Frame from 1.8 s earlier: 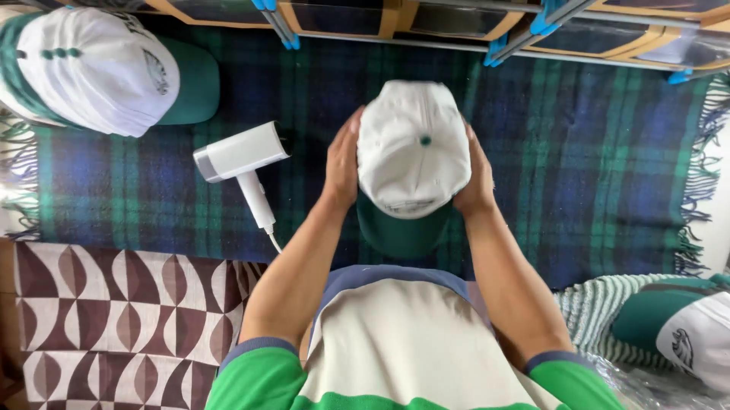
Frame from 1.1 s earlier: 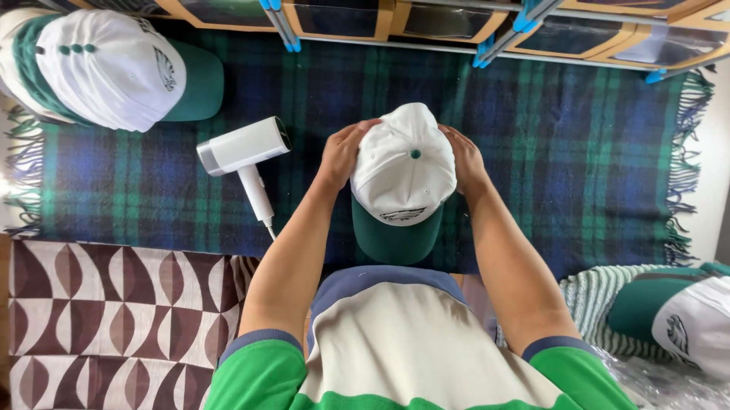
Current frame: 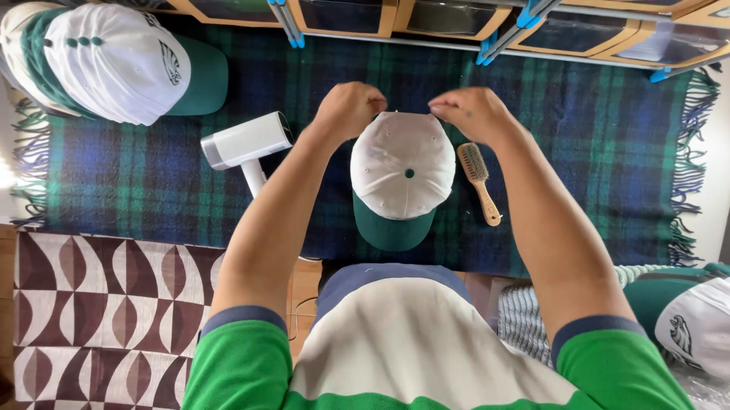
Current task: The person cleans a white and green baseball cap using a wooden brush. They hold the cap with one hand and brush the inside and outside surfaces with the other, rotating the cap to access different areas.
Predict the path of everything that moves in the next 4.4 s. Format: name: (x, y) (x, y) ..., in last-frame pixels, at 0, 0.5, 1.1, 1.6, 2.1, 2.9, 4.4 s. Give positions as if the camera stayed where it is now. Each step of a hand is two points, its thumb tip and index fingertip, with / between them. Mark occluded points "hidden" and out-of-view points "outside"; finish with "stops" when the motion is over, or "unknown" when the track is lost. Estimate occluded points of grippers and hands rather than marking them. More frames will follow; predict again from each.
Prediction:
wooden brush: (479, 182) (479, 182) (479, 182) (491, 166) (473, 159) (470, 144) (462, 128)
left hand: (383, 104)/(384, 105) (385, 112)/(398, 113) (384, 106)/(388, 108) (356, 199)/(338, 176) (388, 174)/(376, 144) (361, 168)/(353, 145) (352, 197)/(351, 194)
right hand: (434, 111)/(432, 104) (419, 118)/(416, 113) (425, 102)/(431, 107) (494, 188)/(501, 184) (468, 183)/(482, 160) (469, 154)/(460, 159) (468, 147)/(465, 138)

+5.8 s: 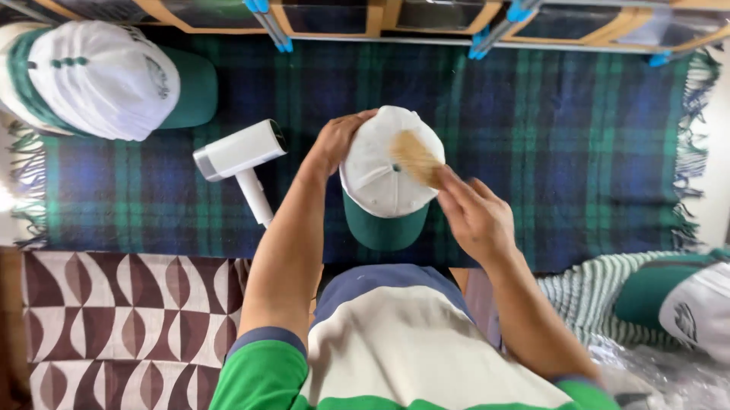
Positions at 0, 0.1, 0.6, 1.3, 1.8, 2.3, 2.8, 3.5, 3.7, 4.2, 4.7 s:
wooden brush: (425, 166) (418, 140) (440, 137) (443, 150) (451, 195) (427, 193) (428, 171) (457, 138) (430, 172) (442, 206) (458, 215)
left hand: (365, 112)/(376, 112) (366, 117)/(379, 117) (391, 112)/(391, 105) (383, 106)/(373, 109) (385, 108)/(378, 116) (386, 102)/(383, 132) (389, 107)/(377, 119) (386, 103)/(380, 119) (377, 98)/(373, 129) (380, 105)/(374, 136) (382, 111)/(382, 110)
right hand: (443, 196)/(443, 173) (436, 159)/(431, 144) (457, 138)/(451, 132) (455, 190)/(448, 167) (455, 210)/(442, 216) (432, 219)/(435, 211) (431, 193)/(442, 180) (468, 145)/(462, 158) (438, 194)/(446, 200) (447, 226)/(449, 236) (465, 227)/(471, 209)

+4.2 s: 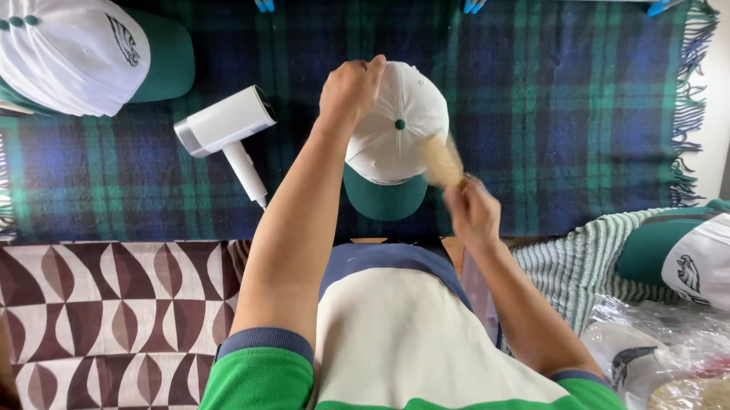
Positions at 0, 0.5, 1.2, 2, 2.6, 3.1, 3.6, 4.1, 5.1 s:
wooden brush: (446, 169) (461, 180) (436, 186) (452, 118) (380, 120) (355, 55) (345, 69) (396, 109) (336, 91)
left hand: (378, 57)/(372, 93) (379, 67)/(378, 67) (379, 53)/(375, 91) (380, 56)/(370, 72) (389, 137)/(387, 118) (347, 69)/(343, 54) (347, 58)/(336, 78) (386, 127)/(380, 93) (329, 93)/(324, 84)
right hand: (453, 189)/(455, 200) (468, 191)/(474, 173) (442, 194)/(449, 179) (462, 137)/(453, 155) (387, 170)/(397, 146) (418, 138)/(415, 127) (420, 134)/(415, 127) (434, 111)/(433, 104) (434, 113)/(432, 108)

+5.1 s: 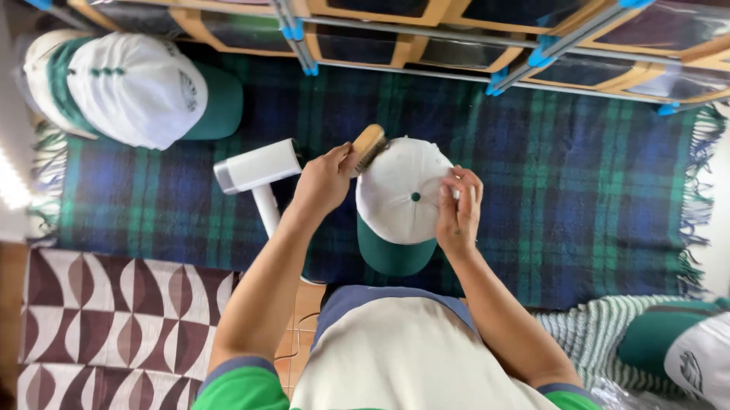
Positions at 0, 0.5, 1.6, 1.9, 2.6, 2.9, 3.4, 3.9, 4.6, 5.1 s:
wooden brush: (360, 155) (371, 139) (353, 190) (345, 200) (398, 155) (386, 161) (361, 219) (346, 220) (373, 218) (374, 237)
left hand: (354, 157)/(350, 147) (365, 126)/(352, 131) (340, 194)/(343, 184) (334, 200)/(335, 195) (395, 154)/(394, 143) (374, 195)/(368, 158) (357, 233)/(350, 212) (348, 230)/(333, 211) (370, 235)/(356, 215) (379, 252)/(367, 249)
right hand: (446, 187)/(445, 182) (452, 181)/(451, 175) (417, 138)/(411, 134) (414, 130)/(408, 133) (443, 138)/(432, 132) (453, 128)/(441, 126) (418, 147)/(415, 137) (424, 144)/(420, 137) (436, 140)/(430, 138) (393, 267)/(383, 255)

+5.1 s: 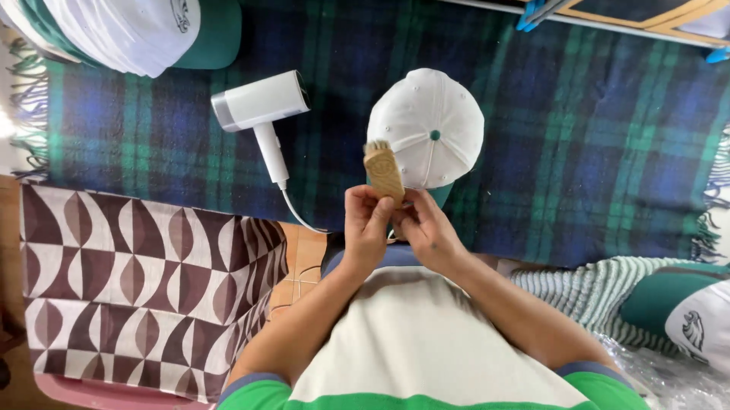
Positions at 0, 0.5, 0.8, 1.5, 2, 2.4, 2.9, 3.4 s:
wooden brush: (386, 182) (386, 216) (386, 187) (403, 225) (408, 231) (437, 205) (494, 130) (523, 150)
left hand: (390, 199)/(377, 196) (324, 176)/(359, 170) (325, 183)/(365, 185) (369, 189)/(372, 189) (369, 187)/(371, 187) (370, 187)/(374, 188) (368, 189)/(372, 190) (392, 96)/(393, 69)
right hand: (405, 215)/(395, 202) (402, 234)/(404, 220) (398, 214)/(410, 219) (413, 232)/(424, 234) (418, 236)/(429, 233) (445, 212)/(458, 208) (504, 139)/(495, 158) (514, 154)/(532, 146)

